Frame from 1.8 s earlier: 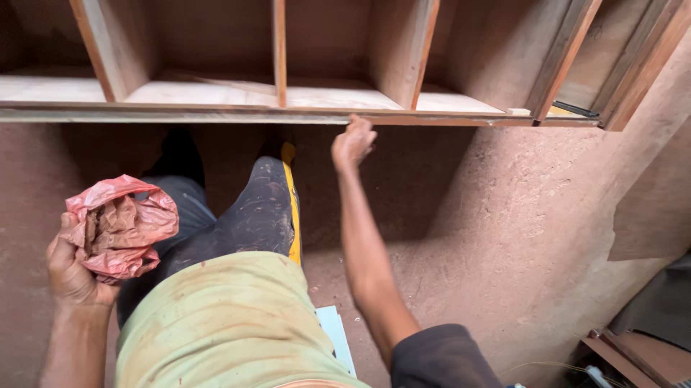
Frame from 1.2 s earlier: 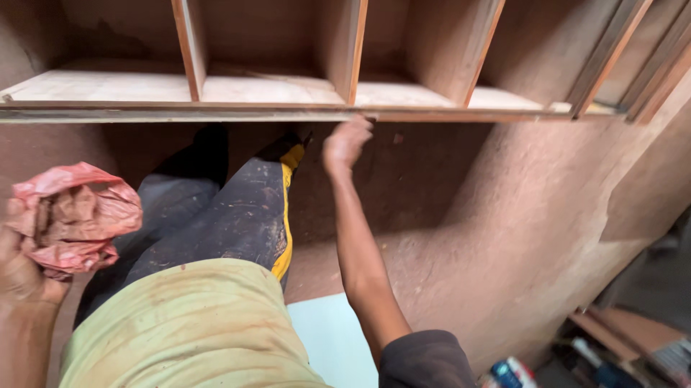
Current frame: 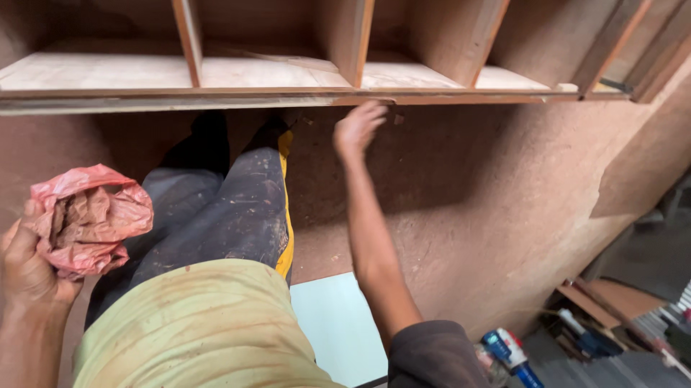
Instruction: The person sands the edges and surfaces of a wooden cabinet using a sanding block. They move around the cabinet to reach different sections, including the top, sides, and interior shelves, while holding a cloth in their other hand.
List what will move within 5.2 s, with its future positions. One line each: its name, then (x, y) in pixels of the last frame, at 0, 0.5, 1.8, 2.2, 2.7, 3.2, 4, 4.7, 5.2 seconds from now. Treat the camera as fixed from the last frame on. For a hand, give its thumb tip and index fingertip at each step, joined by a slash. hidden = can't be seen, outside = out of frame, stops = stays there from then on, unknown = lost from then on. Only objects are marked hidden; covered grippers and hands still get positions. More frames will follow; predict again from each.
crumpled red plastic bag of brown filler: (90, 220) (67, 220) (138, 203) outside outside outside outside outside outside
flat reddish-brown sanding block / scraper: (383, 106) (351, 105) (343, 105) (268, 114) (295, 118) (159, 111) (327, 114) (188, 116) (203, 111)
left hand: (30, 213)/(56, 201) (6, 210)/(45, 199) (76, 182)/(108, 178) outside outside outside outside outside outside
right hand: (359, 118)/(378, 103) (347, 119)/(345, 106) (340, 111)/(338, 103) (266, 121)/(264, 108) (303, 124)/(292, 133) (152, 132)/(153, 107) (324, 115)/(328, 114) (174, 123)/(191, 109) (199, 114)/(205, 100)

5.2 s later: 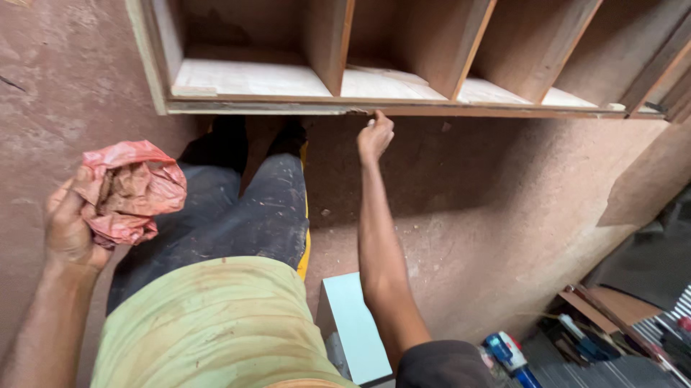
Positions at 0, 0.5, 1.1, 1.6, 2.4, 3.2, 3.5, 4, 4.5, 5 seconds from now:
crumpled red plastic bag of brown filler: (130, 192) (122, 211) (9, 169) outside outside outside outside outside outside outside
flat reddish-brown sanding block / scraper: (375, 116) (288, 133) (294, 132) (168, 119) (175, 127) (183, 125) (184, 159) (149, 55) outside outside
left hand: (84, 173)/(110, 169) (68, 194)/(100, 182) outside outside outside outside outside outside outside outside
right hand: (373, 118)/(377, 108) (284, 137)/(285, 121) (288, 146)/(290, 132) (168, 139)/(170, 112) (187, 156)/(174, 120) (198, 152)/(188, 113) (186, 154)/(180, 142) (147, 61)/(144, 28) outside outside

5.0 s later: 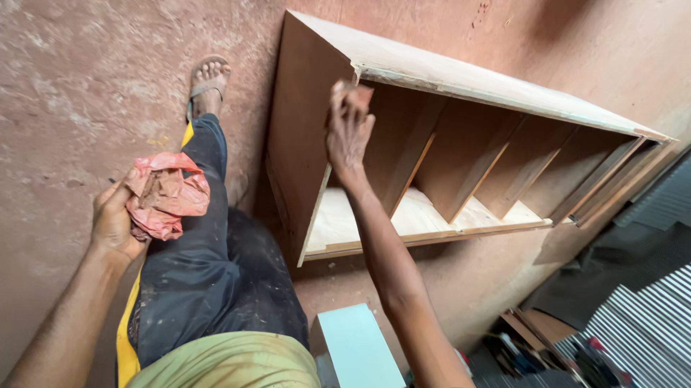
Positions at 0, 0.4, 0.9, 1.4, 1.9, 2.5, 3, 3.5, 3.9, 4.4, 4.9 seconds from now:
crumpled red plastic bag of brown filler: (168, 194) (238, 196) (275, 178) (284, 197) (308, 203) (325, 211) (310, 200) (304, 207) stops
flat reddish-brown sanding block / scraper: (357, 99) (363, 96) (336, 172) (312, 215) (349, 229) (341, 251) (332, 242) (340, 215) (335, 220) (329, 220) (326, 226)
left hand: (132, 174)/(150, 170) (213, 179)/(228, 181) (243, 165)/(265, 163) (260, 177)/(281, 181) (277, 186)/(298, 180) (312, 200)/(318, 194) (291, 198)/(292, 184) (290, 197)/(295, 190) (294, 202)/(297, 192) (294, 197)/(302, 192) (298, 206)/(302, 196)
right hand: (335, 120)/(339, 87) (367, 116)/(367, 78) (344, 171)/(339, 159) (316, 203)/(308, 208) (354, 221)/(347, 228) (345, 249)/(340, 250) (344, 232)/(336, 235) (351, 213)/(341, 212) (342, 213)/(334, 209) (337, 212)/(328, 212) (335, 216)/(325, 216)

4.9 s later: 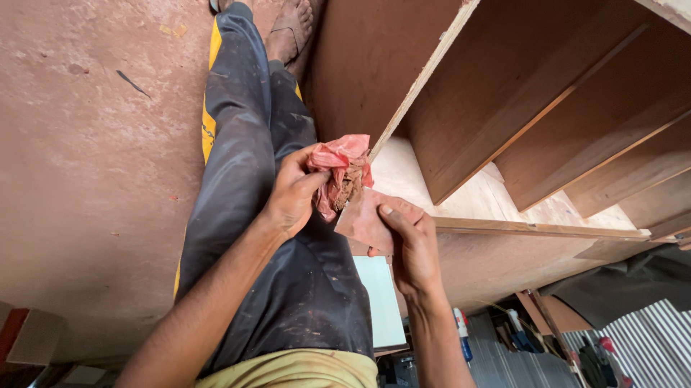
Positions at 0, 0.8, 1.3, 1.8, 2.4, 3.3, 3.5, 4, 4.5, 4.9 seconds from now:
crumpled red plastic bag of brown filler: (341, 172) (346, 188) (302, 148) (301, 154) (303, 153) (305, 153) (304, 154) (301, 155) (285, 169) (255, 183)
flat reddish-brown sanding block / scraper: (368, 219) (383, 205) (451, 158) (485, 26) outside outside outside (475, 65) (470, 79) (431, 101)
left hand: (331, 173)/(340, 158) (334, 202)/(338, 184) (273, 149)/(283, 124) (275, 155)/(283, 135) (277, 152)/(286, 132) (279, 153)/(287, 134) (278, 154)/(286, 133) (277, 154)/(285, 133) (261, 171)/(269, 149) (230, 182)/(239, 161)
right hand: (386, 207)/(369, 202) (400, 195)/(383, 188) (472, 158)/(471, 131) (482, 41)/outside (527, 43)/outside (563, 27)/outside (563, 3)/outside (469, 89)/(477, 39) (485, 108)/(477, 54) (435, 142)/(417, 90)

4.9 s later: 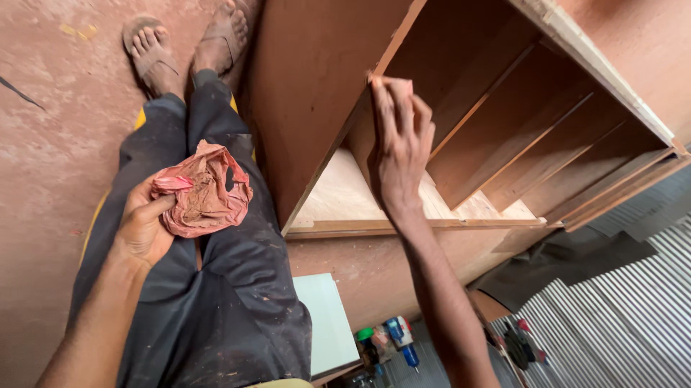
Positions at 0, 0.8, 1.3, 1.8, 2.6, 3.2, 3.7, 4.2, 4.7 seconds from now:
crumpled red plastic bag of brown filler: (205, 191) (178, 218) (201, 234) (210, 241) (217, 243) (220, 244) (218, 244) (218, 249) (215, 259)
flat reddish-brown sanding block / scraper: (392, 92) (407, 102) (354, 154) (353, 168) (345, 175) (349, 156) (335, 194) (330, 191) (321, 213)
left hand: (176, 191)/(185, 168) (152, 220)/(162, 197) (178, 235)/(188, 212) (189, 241)/(198, 220) (200, 246)/(207, 229) (201, 247)/(208, 231) (200, 248)/(207, 230) (200, 251)/(205, 235) (197, 263)/(201, 248)
right hand: (397, 131)/(380, 80) (417, 119)/(415, 79) (365, 164)/(350, 141) (359, 173)/(353, 154) (351, 177)/(348, 167) (377, 177)/(348, 143) (334, 199)/(338, 187) (345, 202)/(331, 180) (326, 234)/(306, 214)

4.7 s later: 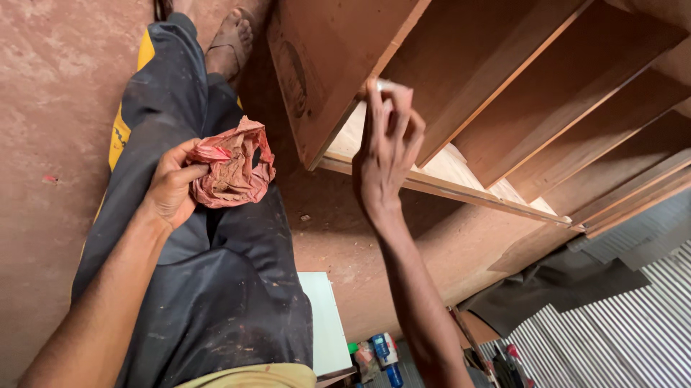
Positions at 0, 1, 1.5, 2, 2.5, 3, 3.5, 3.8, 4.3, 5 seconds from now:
crumpled red plastic bag of brown filler: (233, 164) (186, 189) (178, 201) (178, 201) (181, 200) (178, 202) (179, 198) (183, 197) (196, 191) (206, 191)
flat reddish-brown sanding block / scraper: (389, 99) (361, 127) (357, 129) (333, 166) (322, 172) (313, 184) (311, 201) (336, 202) (329, 193) (339, 215)
left hand: (210, 164)/(217, 146) (161, 191)/(171, 171) (155, 201)/(164, 184) (154, 203)/(164, 183) (156, 202)/(165, 184) (157, 202)/(165, 185) (156, 203)/(165, 184) (162, 197)/(173, 176) (176, 188)/(185, 170) (182, 184)/(190, 166)
right hand: (387, 137)/(372, 92) (358, 146)/(369, 122) (376, 149)/(359, 110) (334, 189)/(315, 159) (335, 185)/(326, 156) (309, 197)/(297, 177) (309, 225)/(312, 195) (337, 219)/(338, 180) (327, 215)/(326, 179) (337, 218)/(337, 194)

